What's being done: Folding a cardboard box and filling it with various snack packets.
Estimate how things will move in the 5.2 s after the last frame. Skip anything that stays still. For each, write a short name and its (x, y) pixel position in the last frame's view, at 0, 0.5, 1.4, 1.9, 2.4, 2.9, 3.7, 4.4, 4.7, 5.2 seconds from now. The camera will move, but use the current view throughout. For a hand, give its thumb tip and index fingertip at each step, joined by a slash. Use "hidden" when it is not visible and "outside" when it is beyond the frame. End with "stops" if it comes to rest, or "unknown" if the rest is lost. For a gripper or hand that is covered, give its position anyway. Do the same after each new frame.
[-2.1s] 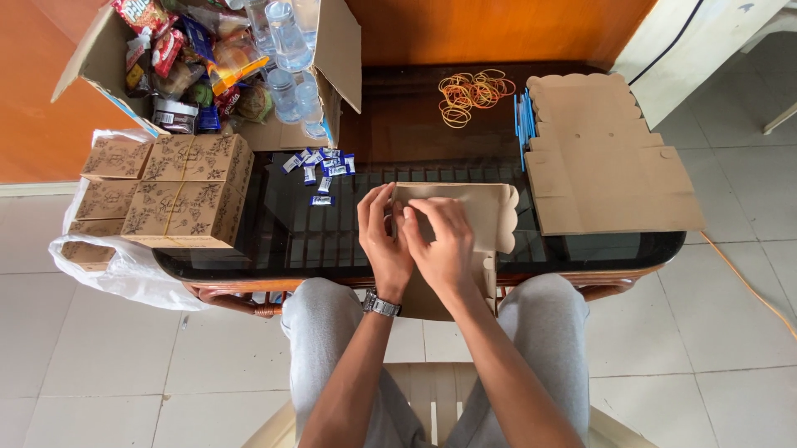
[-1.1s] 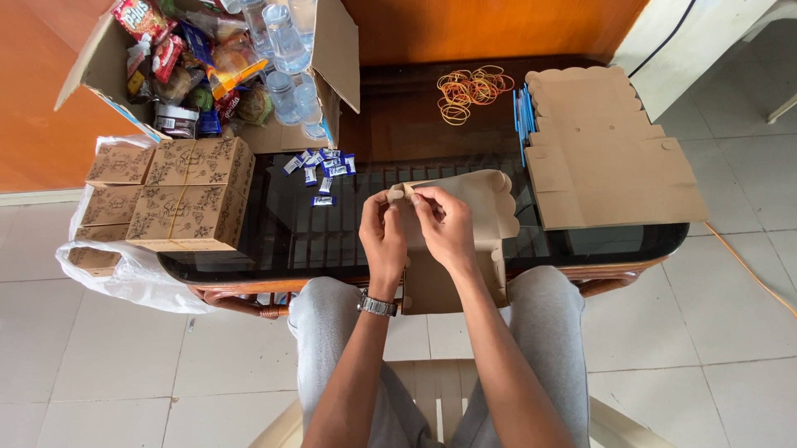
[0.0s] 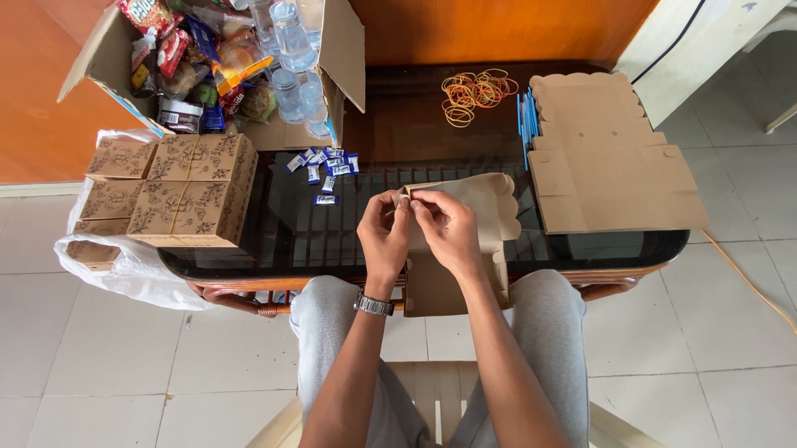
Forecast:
scalloped brown cardboard box: (463, 244) (463, 244) (464, 244) (466, 244) (464, 244) (447, 245) (435, 249) (433, 239) (427, 230) (427, 230)
left hand: (403, 202)/(406, 199) (404, 203)/(407, 199) (412, 200)/(416, 193) (412, 200)/(410, 184) (413, 201)/(405, 185) (392, 193)/(388, 184) (478, 218)/(487, 205) (467, 189)/(471, 167) (465, 185)/(470, 173) (468, 187)/(473, 173)
right hand: (415, 203)/(411, 195) (421, 204)/(413, 196) (424, 200)/(419, 193) (425, 198)/(424, 186) (427, 209)/(410, 196) (515, 184)/(526, 172) (489, 196)/(491, 185) (493, 186)/(490, 183) (491, 183)/(484, 181) (484, 178)/(480, 178)

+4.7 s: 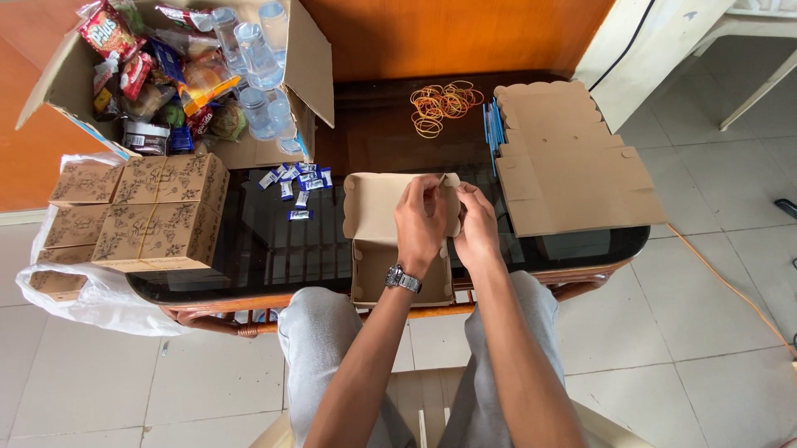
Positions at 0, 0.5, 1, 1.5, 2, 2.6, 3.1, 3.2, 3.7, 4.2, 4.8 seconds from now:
scalloped brown cardboard box: (401, 239) (401, 238) (400, 239) (398, 239) (396, 239) (398, 236) (410, 225) (409, 223) (407, 234) stops
left hand: (435, 192)/(438, 181) (437, 194)/(441, 181) (441, 191)/(442, 185) (441, 187)/(440, 178) (439, 187)/(436, 174) (430, 193)/(435, 169) (420, 231)/(423, 228) (417, 227)/(422, 227) (415, 224)/(419, 221) (412, 224)/(415, 224) (385, 231)/(389, 230)
right hand: (461, 189)/(455, 188) (454, 185)/(450, 185) (447, 185)/(447, 188) (453, 187)/(448, 189) (448, 182)/(444, 180) (436, 180)/(441, 172) (442, 172)/(449, 164) (442, 174)/(449, 165) (425, 222)/(420, 219) (428, 223)/(425, 224) (435, 223)/(428, 225)

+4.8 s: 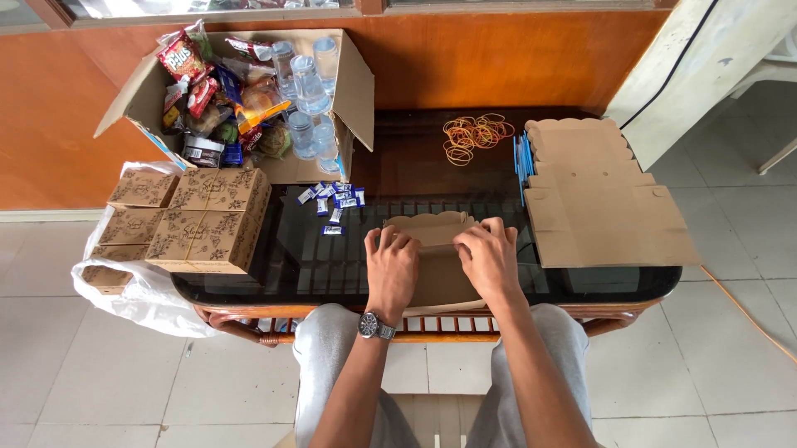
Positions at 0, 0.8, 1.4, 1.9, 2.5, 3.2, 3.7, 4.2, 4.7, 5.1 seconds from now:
scalloped brown cardboard box: (435, 259) (439, 251) (443, 247) (442, 247) (445, 247) (442, 243) (440, 237) (438, 224) stops
left hand: (413, 250)/(417, 249) (405, 234)/(409, 235) (427, 235)/(429, 232) (446, 236)/(453, 234) (433, 237)/(440, 234) (436, 256)/(426, 228) (434, 256)/(425, 222) (420, 225)/(420, 203) (323, 160)/(327, 119) (324, 156)/(328, 130)
right hand: (462, 246)/(455, 247) (467, 237)/(462, 237) (469, 234)/(465, 235) (463, 237)/(460, 236) (463, 237)/(460, 236) (438, 254)/(449, 232) (435, 251)/(448, 226) (435, 232)/(446, 209) stops

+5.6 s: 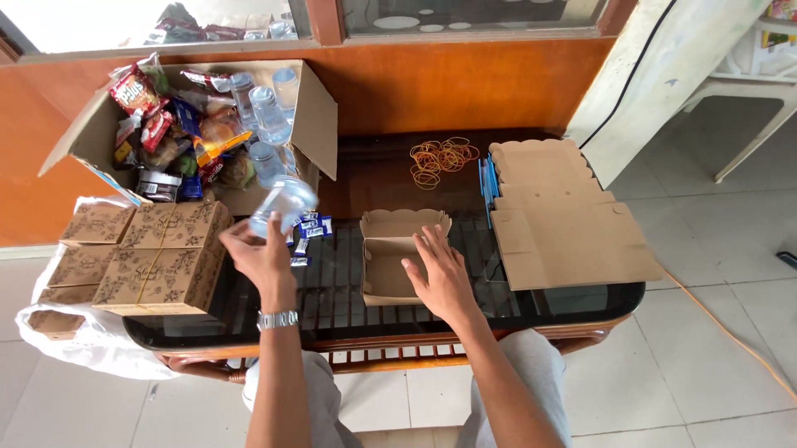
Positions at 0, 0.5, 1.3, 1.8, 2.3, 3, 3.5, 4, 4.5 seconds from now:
clear sealed water cup: (283, 207) (434, 246) (420, 260) (420, 268) (415, 272) (410, 270) (411, 270) (413, 263) (413, 263)
left hand: (278, 214)/(250, 225) (430, 268)/(415, 268) (388, 276)/(376, 254) (392, 278)/(374, 255) (393, 279)/(374, 258) (398, 283)/(389, 266) (382, 270)/(376, 257) (325, 242)/(324, 234) (284, 213)/(277, 206)
right hand: (403, 262)/(414, 239) (444, 252)/(462, 222) (423, 259)/(433, 223) (421, 269)/(429, 235) (419, 276)/(432, 242) (420, 278)/(437, 249) (418, 279)/(434, 253) (385, 280)/(403, 281) (384, 281)/(404, 279)

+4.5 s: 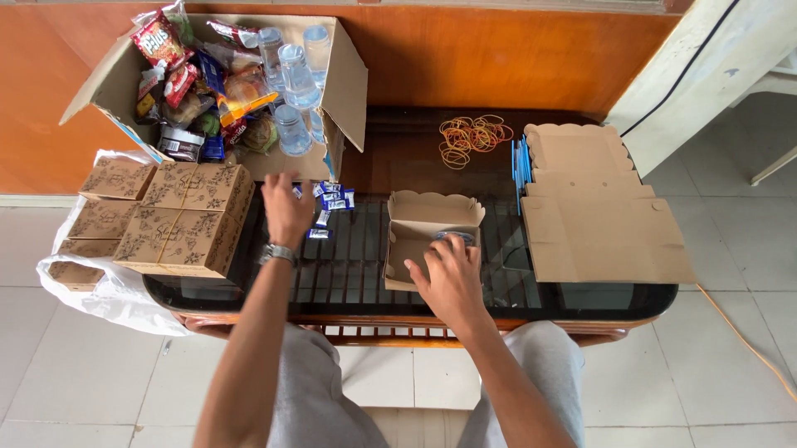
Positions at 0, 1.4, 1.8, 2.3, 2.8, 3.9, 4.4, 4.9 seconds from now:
red, white and yellow snack packet: (181, 144) (266, 130) (425, 240) (447, 235) (410, 253) (405, 261) (406, 260) (405, 248)
left hand: (306, 184)/(299, 176) (267, 137)/(251, 114) (410, 245)/(402, 213) (404, 243)/(396, 244) (390, 244)/(377, 228) (390, 257)/(387, 230) (393, 258)/(387, 231) (432, 282)/(430, 275)
right hand: (409, 263)/(428, 262) (427, 253)/(435, 246) (442, 254)/(443, 231) (465, 232)/(466, 219) (422, 237)/(416, 233) (414, 264)/(416, 267) (440, 256)/(431, 260) (434, 251)/(426, 249)

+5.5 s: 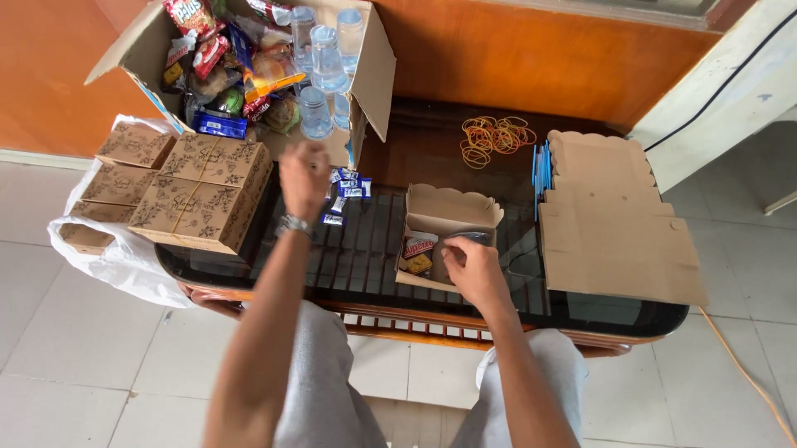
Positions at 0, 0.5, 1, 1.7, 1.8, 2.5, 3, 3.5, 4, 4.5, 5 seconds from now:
blue cookie packet: (220, 124) (220, 124) (310, 176) (447, 256) (450, 256) (438, 243) (436, 253) (435, 257) (439, 257) stops
left hand: (322, 153)/(325, 149) (261, 145)/(249, 142) (254, 118)/(246, 106) (436, 233)/(447, 225) (439, 234)/(449, 225) (429, 263)/(420, 262) (428, 266)/(419, 263) (427, 266)/(419, 263) (428, 266)/(419, 265) (433, 264)/(422, 275) (453, 278)/(441, 284)
right hand: (446, 255)/(442, 245) (445, 251)/(443, 243) (449, 253)/(445, 244) (455, 253)/(459, 227) (450, 254)/(459, 228) (451, 259)/(453, 260) (452, 263)/(445, 254) (453, 267)/(453, 260) (452, 267)/(438, 238) (457, 249)/(447, 234) (462, 258)/(465, 244)

